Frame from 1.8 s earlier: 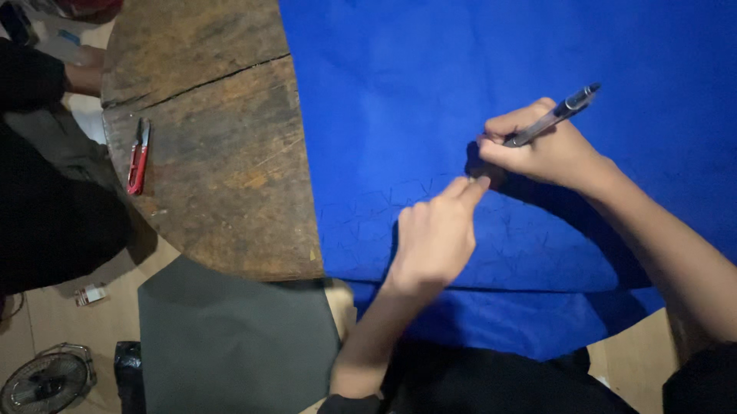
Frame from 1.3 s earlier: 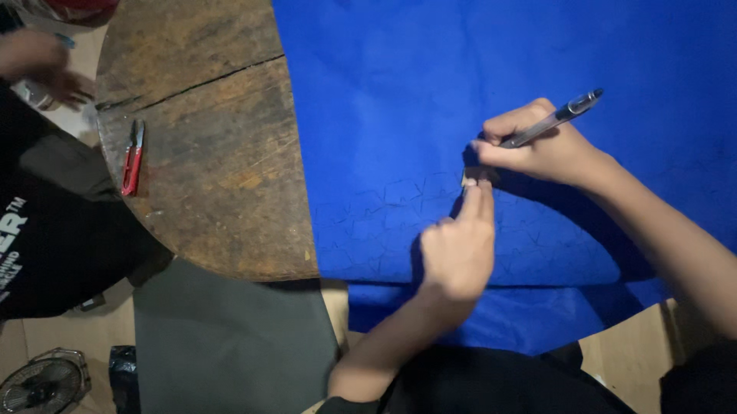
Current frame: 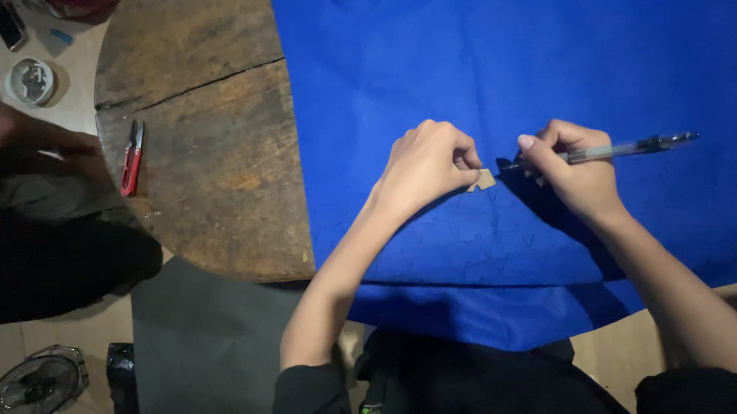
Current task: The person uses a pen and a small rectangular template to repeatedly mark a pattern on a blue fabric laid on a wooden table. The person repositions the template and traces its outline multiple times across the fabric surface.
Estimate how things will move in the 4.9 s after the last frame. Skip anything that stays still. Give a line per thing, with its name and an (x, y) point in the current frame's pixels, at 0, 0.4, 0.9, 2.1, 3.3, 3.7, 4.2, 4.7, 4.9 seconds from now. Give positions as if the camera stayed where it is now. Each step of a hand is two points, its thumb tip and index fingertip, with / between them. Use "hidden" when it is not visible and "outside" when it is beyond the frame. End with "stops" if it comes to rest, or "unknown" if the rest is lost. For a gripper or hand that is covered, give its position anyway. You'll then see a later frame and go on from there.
clear and black pen: (605, 151) (601, 154) (599, 157) (549, 187) (549, 200) (550, 200) (552, 202) (551, 201) (553, 196)
right hand: (522, 137)/(538, 165) (518, 143)/(542, 172) (519, 145)/(539, 172) (476, 177)/(505, 194) (481, 179)/(519, 204) (482, 177)/(515, 204) (481, 179)/(516, 205) (489, 175)/(519, 200) (488, 169)/(517, 198)

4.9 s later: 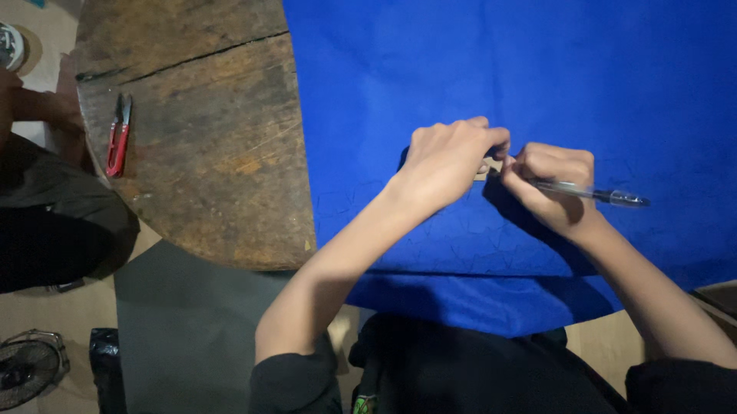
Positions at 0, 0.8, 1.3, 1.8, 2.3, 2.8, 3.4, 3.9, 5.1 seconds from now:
clear and black pen: (572, 189) (579, 190) (582, 191) (591, 177) (599, 180) (641, 189) (613, 141) (559, 153) (626, 141)
small cardboard template: (488, 169) (493, 169) (493, 169) (491, 169) (492, 171) (505, 162) (527, 185) hidden (515, 176)
left hand: (482, 164)/(495, 159) (479, 155)/(490, 165) (482, 160)/(491, 162) (481, 166)/(493, 162) (480, 166)/(492, 162) (549, 231)/(537, 178) (563, 233)/(545, 212) (572, 229)/(547, 220) (574, 238)/(534, 178)
right hand: (505, 159)/(534, 189) (508, 168)/(542, 194) (516, 161)/(545, 192) (529, 145)/(552, 177) (538, 150)/(555, 180) (630, 133)/(567, 143) (510, 138)/(547, 149) (481, 144)/(515, 166) (562, 103)/(538, 123)

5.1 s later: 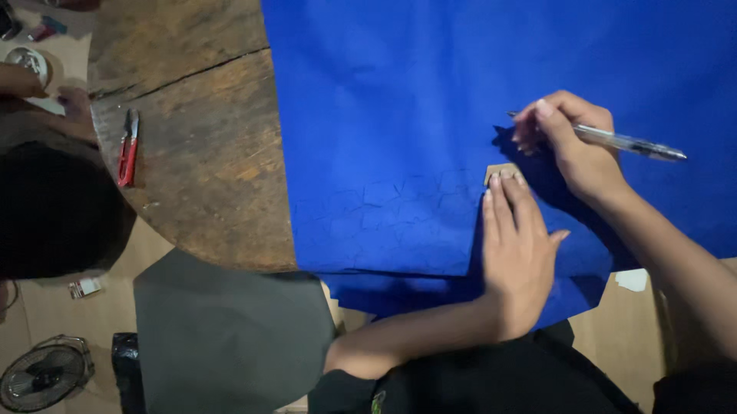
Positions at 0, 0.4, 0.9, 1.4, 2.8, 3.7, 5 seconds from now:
clear and black pen: (603, 137) (602, 146) (599, 152) (611, 124) (536, 134) (549, 125) (604, 162)
left hand: (563, 234)/(517, 176) (564, 228)/(510, 174) (580, 238)/(512, 176) (571, 244)/(514, 181) (569, 242)/(508, 189) (564, 228)/(513, 192) (552, 219)/(512, 182)
right hand: (538, 103)/(519, 122) (540, 110)/(525, 128) (531, 119)/(521, 138) (525, 111)/(550, 119) (481, 149)/(514, 162) (475, 143)/(514, 154) (526, 152)/(563, 173)

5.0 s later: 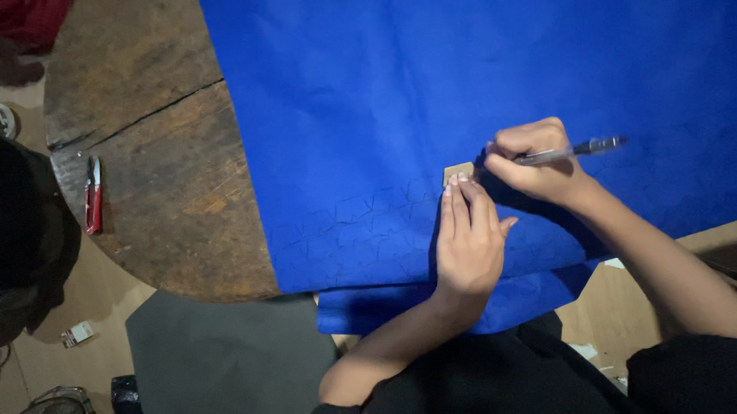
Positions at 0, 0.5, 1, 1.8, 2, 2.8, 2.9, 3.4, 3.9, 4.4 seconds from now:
clear and black pen: (557, 153) (548, 169) (591, 155) (548, 190) (546, 190) (536, 194) (540, 192) (535, 196) stops
left hand: (518, 214)/(475, 182) (460, 181)/(463, 178) (452, 164)/(455, 172) (460, 167)/(454, 175) (461, 164)/(455, 175) (454, 175)/(449, 177) stops
right hand: (484, 152)/(521, 168) (484, 136)/(492, 144) (503, 141)/(539, 155) (484, 166)/(516, 193) (484, 166)/(512, 193) (474, 164)/(505, 195) (479, 162)/(511, 195) (473, 170)/(510, 196) (475, 166)/(510, 196) (477, 166)/(507, 199)

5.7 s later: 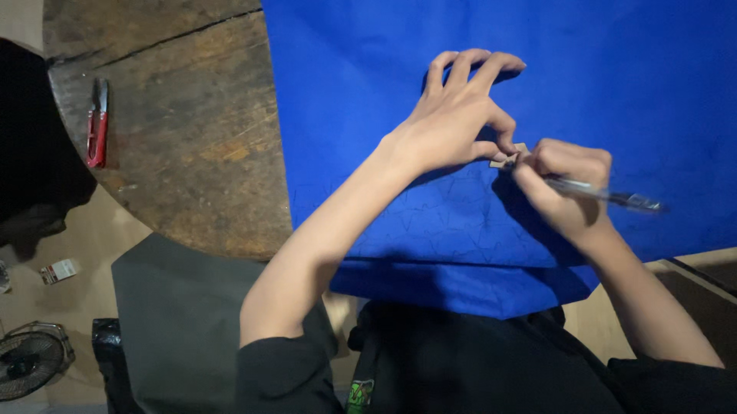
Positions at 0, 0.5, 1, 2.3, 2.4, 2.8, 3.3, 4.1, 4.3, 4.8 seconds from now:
clear and black pen: (590, 191) (585, 189) (624, 163) (591, 182) (592, 182) (595, 183) (598, 181) (666, 148) (681, 107) (583, 127)
small cardboard template: (510, 156) (510, 155) (511, 127) (507, 155) (506, 158) (504, 158) (507, 154) (512, 155) (514, 156) (508, 165)
left hand: (502, 157)/(497, 155) (501, 159)/(502, 156) (497, 126)/(530, 106) (508, 249)/(506, 196) (510, 248)/(509, 195) (538, 232)/(514, 175) (533, 250)/(509, 193) (544, 212)/(516, 166) (544, 206)/(526, 160) (558, 203)/(519, 202)
right hand: (519, 154)/(556, 187) (515, 152)/(555, 185) (532, 158)/(547, 129) (515, 174)/(520, 158) (518, 177)/(518, 158) (518, 174)/(519, 159) (520, 165)/(520, 154) (587, 120)/(570, 90) (599, 94)/(583, 80) (492, 132)/(537, 157)

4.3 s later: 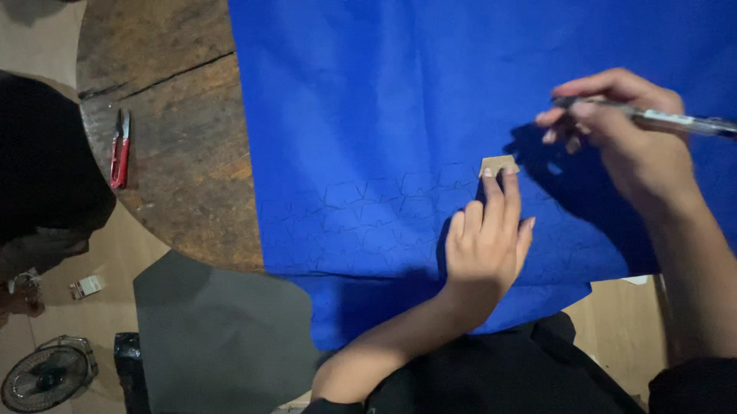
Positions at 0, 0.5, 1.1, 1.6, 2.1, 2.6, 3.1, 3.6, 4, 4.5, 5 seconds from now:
clear and black pen: (651, 116) (559, 138) (547, 142) (537, 147) (549, 132) (563, 120) (563, 116) (598, 115) (605, 137) (608, 140) (603, 188)
left hand: (531, 215)/(509, 171) (544, 212)/(505, 211) (533, 216)/(510, 221) (530, 222)/(507, 217) (530, 217)/(503, 200) (527, 212)/(503, 186) (531, 203)/(499, 185) (528, 208)/(506, 174) (526, 212)/(501, 164) (507, 213)/(502, 165) (499, 158)/(497, 159)
right hand: (572, 107)/(559, 94) (474, 145)/(519, 168) (484, 151)/(504, 173) (464, 155)/(499, 170) (478, 141)/(508, 159) (491, 128)/(525, 147) (501, 132)/(530, 146) (525, 124)/(560, 139) (527, 130)/(566, 154) (527, 138)/(555, 164) (539, 140)/(547, 161)

